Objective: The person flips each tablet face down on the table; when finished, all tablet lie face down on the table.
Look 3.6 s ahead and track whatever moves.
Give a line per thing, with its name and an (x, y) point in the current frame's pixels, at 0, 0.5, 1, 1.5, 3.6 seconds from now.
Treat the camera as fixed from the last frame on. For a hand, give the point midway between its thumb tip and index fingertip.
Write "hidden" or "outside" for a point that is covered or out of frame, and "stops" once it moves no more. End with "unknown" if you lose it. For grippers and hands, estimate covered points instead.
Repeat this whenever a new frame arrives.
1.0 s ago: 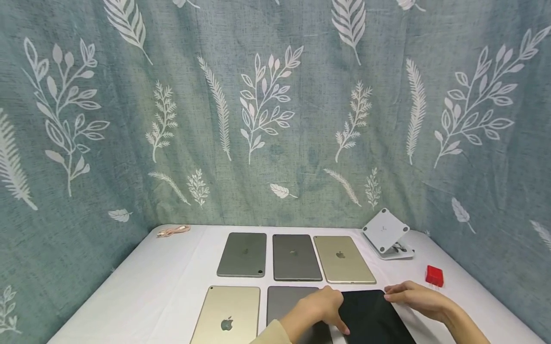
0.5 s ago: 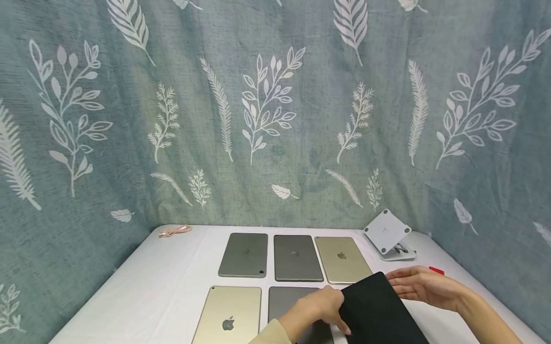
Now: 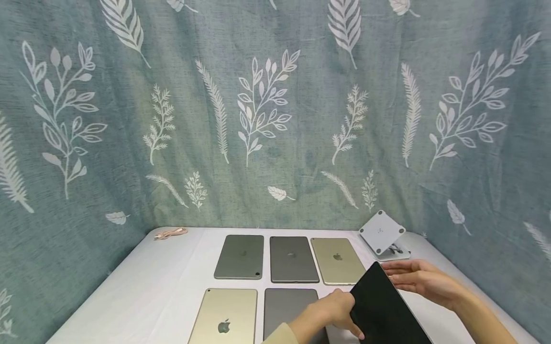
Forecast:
dark gray tablet with black screen: (387, 311) (380, 313) (364, 309) (343, 313) (372, 325)
left hand: (360, 320) (368, 296) (356, 276) (332, 273) (324, 289)
right hand: (387, 267) (378, 269) (360, 286) (351, 301) unknown

